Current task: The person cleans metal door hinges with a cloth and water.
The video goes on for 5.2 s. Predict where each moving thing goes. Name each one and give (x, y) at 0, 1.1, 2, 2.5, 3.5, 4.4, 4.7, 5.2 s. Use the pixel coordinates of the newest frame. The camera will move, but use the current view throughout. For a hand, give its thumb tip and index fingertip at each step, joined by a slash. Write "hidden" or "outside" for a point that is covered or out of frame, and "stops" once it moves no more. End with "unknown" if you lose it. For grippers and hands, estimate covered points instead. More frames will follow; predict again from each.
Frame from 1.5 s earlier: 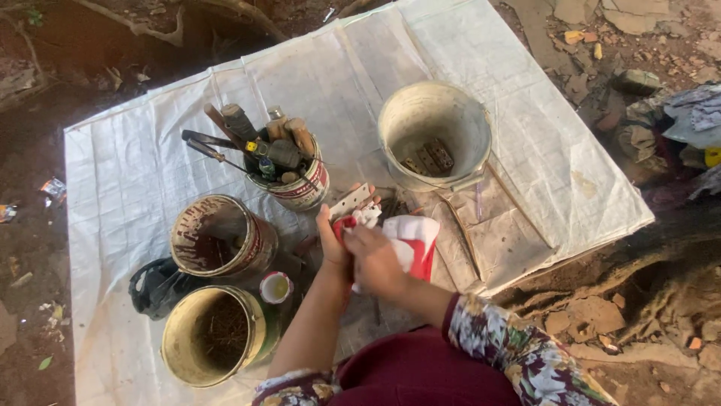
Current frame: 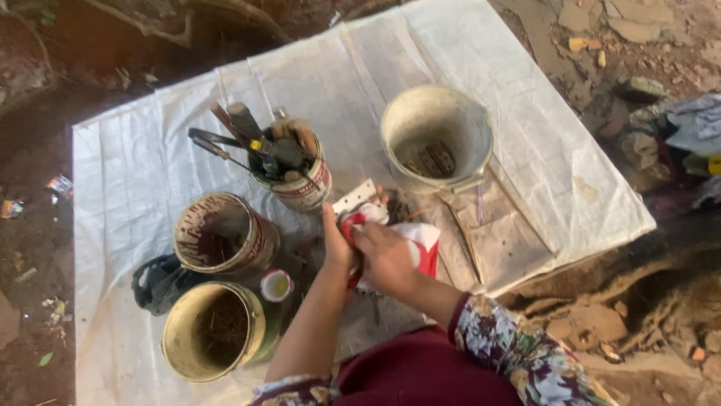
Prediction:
large metal door hinge: (357, 200) (360, 198) (359, 213) (364, 199) (370, 200) (362, 217) (359, 212) (346, 211)
left hand: (324, 200)/(372, 186) (327, 197)/(374, 185) (326, 202)/(369, 184) (329, 198)/(374, 181) (334, 202)/(379, 194) (332, 208)/(376, 196) (325, 203)/(370, 187) (309, 202)/(349, 184)
right hand: (364, 245)/(354, 224) (368, 252)/(360, 229) (387, 235)/(381, 210) (370, 248)/(359, 230) (372, 232)/(371, 219) (388, 230)/(387, 204) (386, 239)/(377, 218) (417, 207)/(408, 192)

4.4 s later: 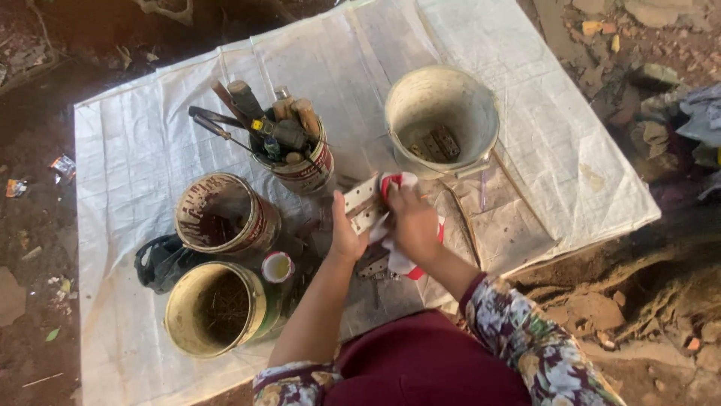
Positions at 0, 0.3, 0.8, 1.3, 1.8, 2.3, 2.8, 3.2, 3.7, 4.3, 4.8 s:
large metal door hinge: (364, 205) (360, 200) (347, 198) (355, 200) (353, 202) (361, 198) (386, 179) (375, 189) (360, 189) (356, 189) (355, 194)
red and white cloth: (402, 223) (399, 229) (402, 228) (390, 232) (394, 223) (388, 216) (392, 236) (404, 236) (392, 220) (391, 206) (386, 200)
left hand: (333, 196)/(379, 184) (326, 190)/(372, 175) (310, 189)/(351, 172) (317, 189)/(364, 174) (312, 189)/(360, 174) (324, 184)/(363, 182) (340, 182)/(338, 176) (362, 186)/(373, 180) (352, 194)/(362, 189) (339, 187)/(344, 184) (344, 192)/(352, 187)
right hand: (390, 219)/(389, 192) (387, 228)/(379, 207) (420, 196)/(411, 181) (392, 217)/(376, 201) (410, 202)/(406, 188) (390, 215)/(390, 189) (402, 192)/(395, 193) (409, 200)/(403, 191) (393, 233)/(384, 221) (399, 203)/(385, 178) (388, 205)/(374, 180)

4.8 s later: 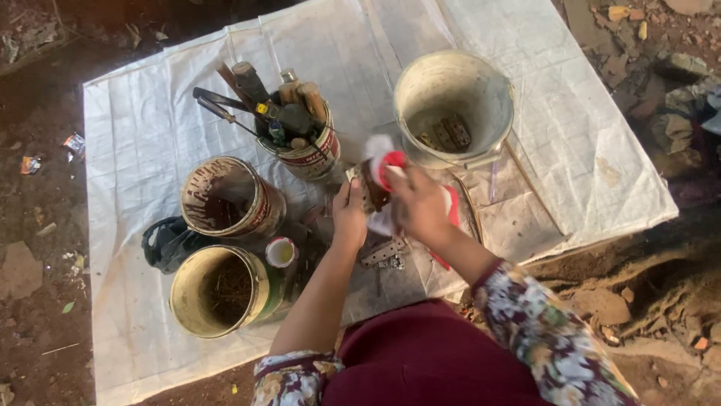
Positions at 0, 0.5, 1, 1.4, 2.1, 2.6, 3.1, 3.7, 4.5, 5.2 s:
large metal door hinge: (365, 184) (363, 184) (386, 187) (399, 180) (440, 124) (421, 153) (428, 139) (440, 115) stops
red and white cloth: (397, 189) (405, 222) (410, 232) (407, 234) (407, 234) (407, 234) (407, 234) (419, 211) (495, 174) (472, 199)
small silver hinge: hidden hidden hidden hidden hidden hidden hidden hidden (375, 190) (382, 163)
left hand: (354, 181)/(363, 176) (342, 180)/(350, 172) (369, 177)/(378, 173) (381, 167)/(396, 159) (392, 135)/(386, 132) (372, 152)/(367, 149) (360, 165)/(354, 162) (340, 189)/(342, 182) (368, 184)/(365, 188) (378, 162)/(381, 163)
right hand: (399, 197)/(385, 171) (432, 207)/(421, 193) (405, 199)/(406, 185) (410, 196)/(411, 174) (445, 121)/(442, 118) (426, 140)/(430, 140) (415, 115)/(417, 106) (452, 164)/(453, 182) (548, 153)/(541, 131) (475, 188)/(477, 181)

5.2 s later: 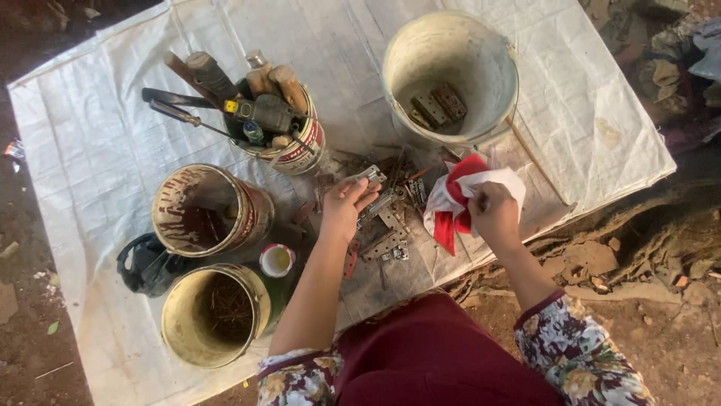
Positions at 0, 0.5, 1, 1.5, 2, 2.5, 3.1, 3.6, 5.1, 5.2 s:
red and white cloth: (467, 200) (437, 195) (435, 192) (428, 206) (424, 205) (409, 207) (398, 184) (408, 211) (405, 210) (400, 208)
small silver hinge: (367, 179) (400, 196) (418, 195) (406, 190) (406, 198) (389, 188) hidden hidden (393, 209) (391, 205)
left hand: (363, 180)/(366, 178) (393, 194)/(400, 185) (405, 199)/(411, 189) (396, 198)/(403, 188) (404, 190)/(402, 181) (396, 193)/(393, 182) (358, 175)/(379, 167) (388, 190)/(401, 178) (386, 192)/(399, 215) (384, 186)/(396, 211)
right hand: (475, 199)/(476, 191) (478, 193)/(469, 178) (469, 153)/(456, 155) (449, 182)/(440, 167) (420, 180)/(417, 172) (407, 170)/(406, 161) (391, 212)/(376, 188) (416, 206)/(406, 193) (410, 201)/(413, 190) (411, 198)/(412, 187)

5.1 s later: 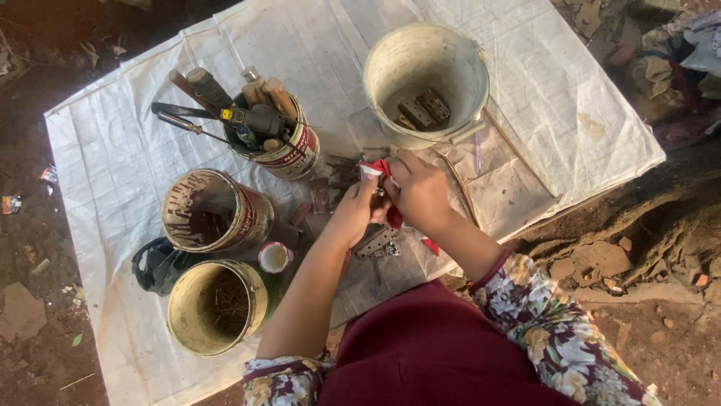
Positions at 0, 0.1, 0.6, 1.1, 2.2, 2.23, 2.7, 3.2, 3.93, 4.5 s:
red and white cloth: (394, 197) (390, 197) (414, 188) (389, 197) (416, 194) (415, 195) (408, 208) (390, 209) (407, 202) (395, 214)
small silver hinge: (379, 192) (377, 188) (379, 175) (375, 182) (378, 178) (378, 178) (372, 163) (371, 162) (363, 166) (367, 171)
left hand: (371, 175)/(385, 198) (368, 170)/(383, 194) (363, 165)/(388, 181) (369, 170)/(379, 174) (367, 167)/(372, 184) (367, 167)/(373, 184) (367, 166)/(373, 156) (372, 168)/(375, 167) (364, 168)/(364, 164) (368, 172)/(365, 168)
right hand: (389, 178)/(390, 168) (392, 177)/(391, 167) (424, 154)/(419, 140) (396, 187)/(380, 163) (444, 152)/(441, 142) (441, 155)/(437, 146) (425, 183)/(415, 172) (393, 195)/(389, 183) (419, 173)/(415, 158) (396, 205)/(386, 182)

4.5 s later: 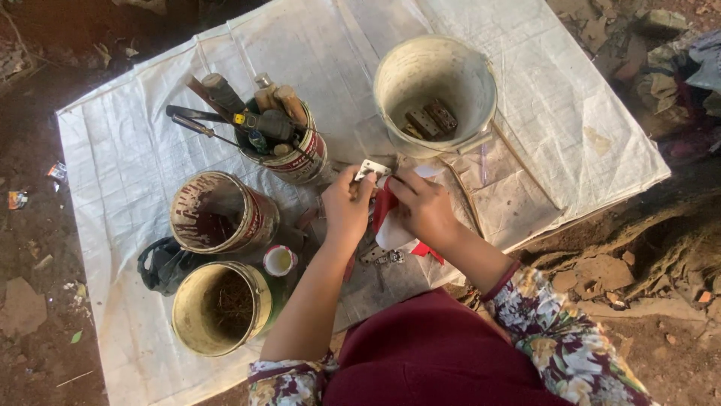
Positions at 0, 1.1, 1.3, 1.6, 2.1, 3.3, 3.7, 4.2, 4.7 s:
red and white cloth: (399, 217) (416, 210) (406, 215) (404, 218) (410, 213) (406, 225) (408, 213) (408, 213) (416, 201)
small silver hinge: (373, 174) (376, 179) (378, 176) (391, 187) (385, 188) (374, 175) (380, 180) (372, 186) (363, 180)
left hand: (374, 174)/(371, 171) (372, 180)/(374, 171) (376, 178)/(379, 166) (386, 183)/(383, 175) (382, 186)/(375, 180) (371, 178)/(363, 179) (377, 179)/(375, 173) (365, 183)/(367, 173) (353, 169)/(384, 170)
right hand: (401, 207)/(391, 185) (434, 178)/(427, 163) (416, 183)/(410, 174) (398, 182)/(400, 174) (421, 195)/(405, 168) (401, 212)/(382, 195) (409, 179)/(394, 171) (419, 179)/(407, 168) (434, 161)/(427, 164)

